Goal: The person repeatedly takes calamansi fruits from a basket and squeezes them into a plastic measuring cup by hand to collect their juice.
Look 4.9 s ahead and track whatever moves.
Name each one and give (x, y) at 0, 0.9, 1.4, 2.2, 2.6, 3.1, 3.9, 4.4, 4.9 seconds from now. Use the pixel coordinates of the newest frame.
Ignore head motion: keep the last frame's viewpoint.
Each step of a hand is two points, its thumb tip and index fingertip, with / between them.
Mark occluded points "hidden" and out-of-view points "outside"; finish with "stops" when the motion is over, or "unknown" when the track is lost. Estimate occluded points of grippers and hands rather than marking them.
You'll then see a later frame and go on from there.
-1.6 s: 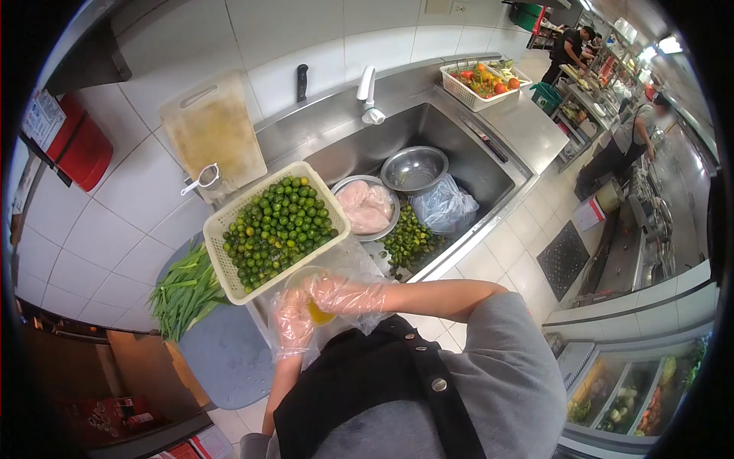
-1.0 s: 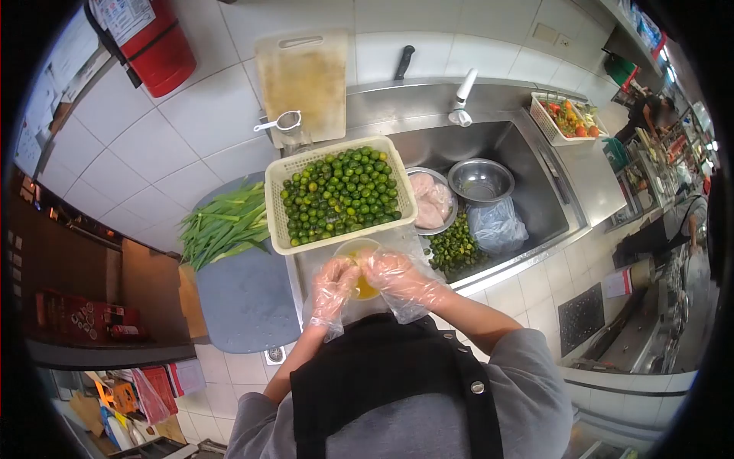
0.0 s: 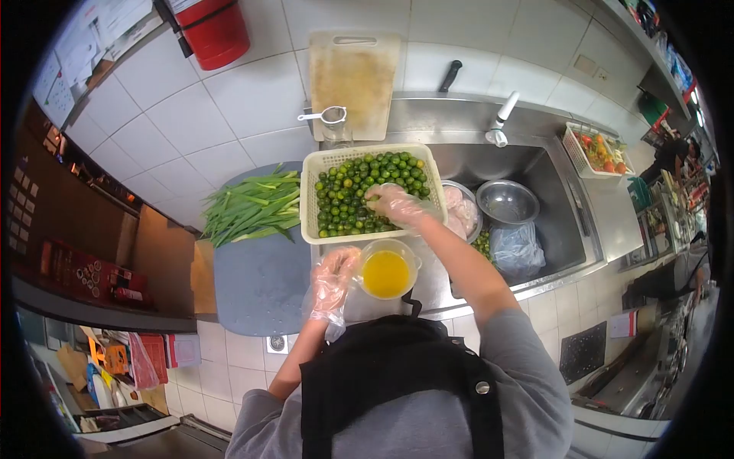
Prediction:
small green calamansi: (372, 199) (384, 251) (386, 255) (383, 257) hidden hidden hidden hidden hidden
small green calamansi: hidden hidden hidden hidden hidden hidden (357, 212) (375, 242) (379, 251)
left hand: (353, 258)/(354, 250) (379, 255)/(379, 241) (372, 252)/(378, 242) (375, 263)/(379, 253) (374, 267)/(376, 261) (386, 262)/(383, 249) (347, 260)/(346, 251) (372, 252)/(374, 231) (376, 259)/(375, 247)
right hand: (372, 203)/(370, 196) (392, 250)/(390, 247) (387, 256)/(390, 249) (393, 263)/(388, 257) (386, 270)/(384, 262) (424, 253)/(423, 246) (358, 211)/(360, 202) (389, 244)/(384, 238) (385, 257)/(384, 250)

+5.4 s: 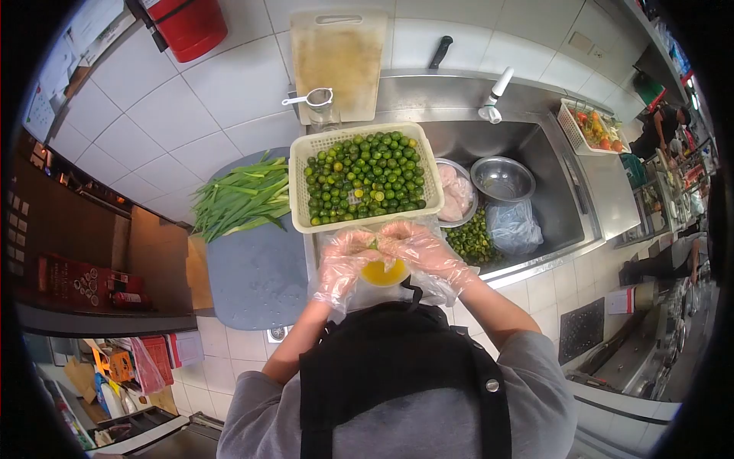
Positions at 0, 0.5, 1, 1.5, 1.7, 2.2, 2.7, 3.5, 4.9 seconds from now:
right hand: (384, 243)/(382, 238) (388, 243)/(386, 238) (385, 247)/(382, 237) (382, 243)/(373, 236) (378, 236)/(367, 227) (383, 241)/(377, 225) (386, 255)/(379, 252) (390, 256)/(383, 256) (446, 218)/(446, 215)

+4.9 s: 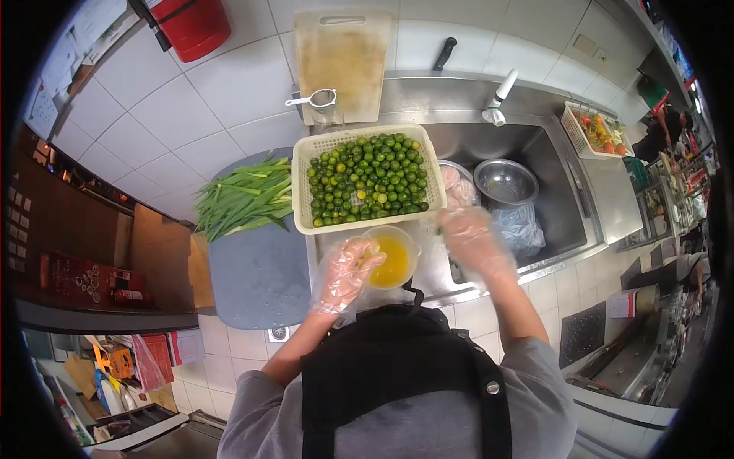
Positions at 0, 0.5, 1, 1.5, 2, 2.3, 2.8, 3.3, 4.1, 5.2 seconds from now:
small green calamansi: hidden (371, 198) (357, 201) (377, 255) (374, 254) (379, 250) (379, 246) (380, 253) (385, 239) hidden
left hand: (378, 254)/(374, 246) (366, 257)/(363, 251) (357, 239)/(358, 234) (375, 255)/(371, 252) (377, 257)/(371, 252) (375, 252)/(370, 244) (373, 247)/(375, 235) (373, 258)/(375, 250) (364, 206)/(359, 201) (377, 209)/(374, 191)
right hand: (448, 221)/(448, 218) (379, 191)/(376, 192) (370, 208)/(363, 200) (381, 261)/(378, 255) (383, 264)/(376, 259) (382, 256)/(374, 246) (382, 255)/(384, 250) (382, 267)/(385, 265) (388, 248)/(386, 239) (451, 224)/(452, 212)

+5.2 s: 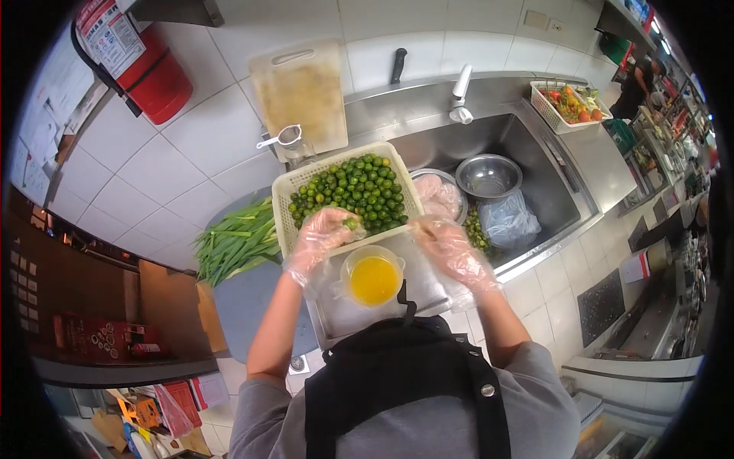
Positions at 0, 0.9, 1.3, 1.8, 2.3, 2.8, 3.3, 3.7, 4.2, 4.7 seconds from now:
small green calamansi: (351, 224) (359, 273) (362, 275) (363, 266) (363, 280) (382, 259) hidden hidden hidden hidden
small green calamansi: hidden hidden hidden hidden hidden hidden (320, 204) (342, 202) (362, 257) (364, 270)
left hand: (350, 232)/(344, 217) (360, 280)/(352, 267) (360, 279)/(362, 270) (357, 274)/(356, 263) (358, 286)/(360, 275) (350, 253)/(350, 244) (323, 209)/(321, 198) (344, 205)/(342, 195) (362, 263)/(360, 250) (367, 277)/(364, 269)
right hand: (424, 233)/(423, 222) (368, 277)/(366, 269) (371, 274)/(370, 272) (371, 271)/(368, 265) (368, 295)/(370, 289) (393, 265)/(397, 258) (458, 243)/(459, 240) (388, 223)/(387, 218) (368, 260)/(367, 249) (371, 276)/(368, 262)

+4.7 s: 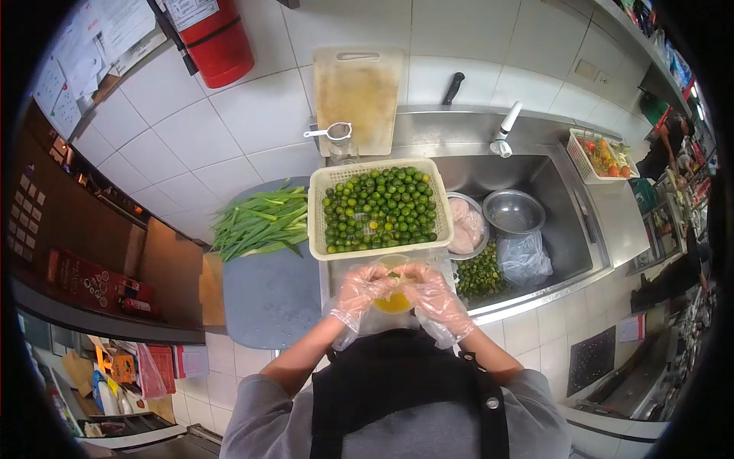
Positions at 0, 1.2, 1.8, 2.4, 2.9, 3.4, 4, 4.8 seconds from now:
small green calamansi: hidden hidden hidden hidden hidden (399, 239) (390, 272) (390, 277)
left hand: (393, 284)/(391, 275) (385, 277)/(390, 266) (387, 282)/(392, 273) (397, 277)/(399, 270) (374, 218)/(372, 209) (395, 244)/(397, 230) (391, 280)/(391, 269) (386, 279)/(385, 273)
right hand: (401, 283)/(399, 269) (400, 274)/(397, 270) (399, 281)/(396, 274) (406, 277)/(402, 278) (503, 264)/(507, 247) (420, 245)/(414, 246) (396, 275)/(395, 272) (393, 284)/(391, 275)

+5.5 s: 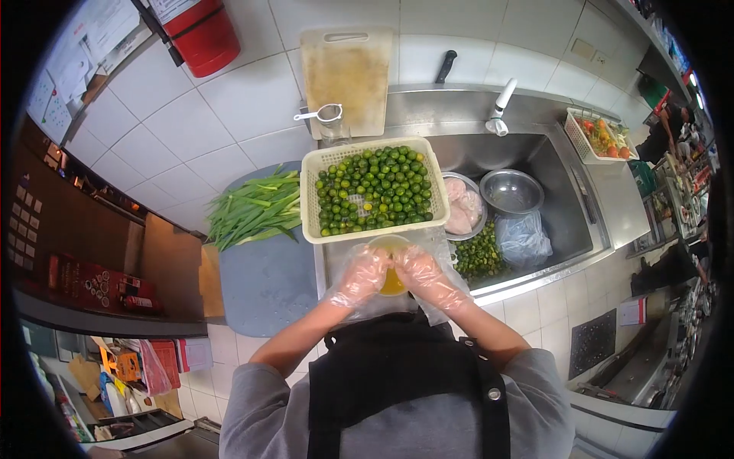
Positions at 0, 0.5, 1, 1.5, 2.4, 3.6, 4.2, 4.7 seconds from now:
small green calamansi: hidden hidden hidden hidden (390, 226) (384, 258) (382, 251) (383, 240)
left hand: (386, 260)/(386, 255) (379, 268)/(380, 263) (378, 263)/(380, 257) (382, 246)/(383, 237) (386, 233)/(386, 221) (381, 258)/(385, 250) (377, 255)/(383, 247) (374, 243)/(382, 232)
right hand: (396, 259)/(392, 252) (394, 268)/(390, 260) (390, 261)/(393, 250) (405, 257)/(407, 249) (400, 226)/(394, 225) (393, 256)/(390, 255) (391, 255)/(383, 254) (389, 239)/(389, 242)

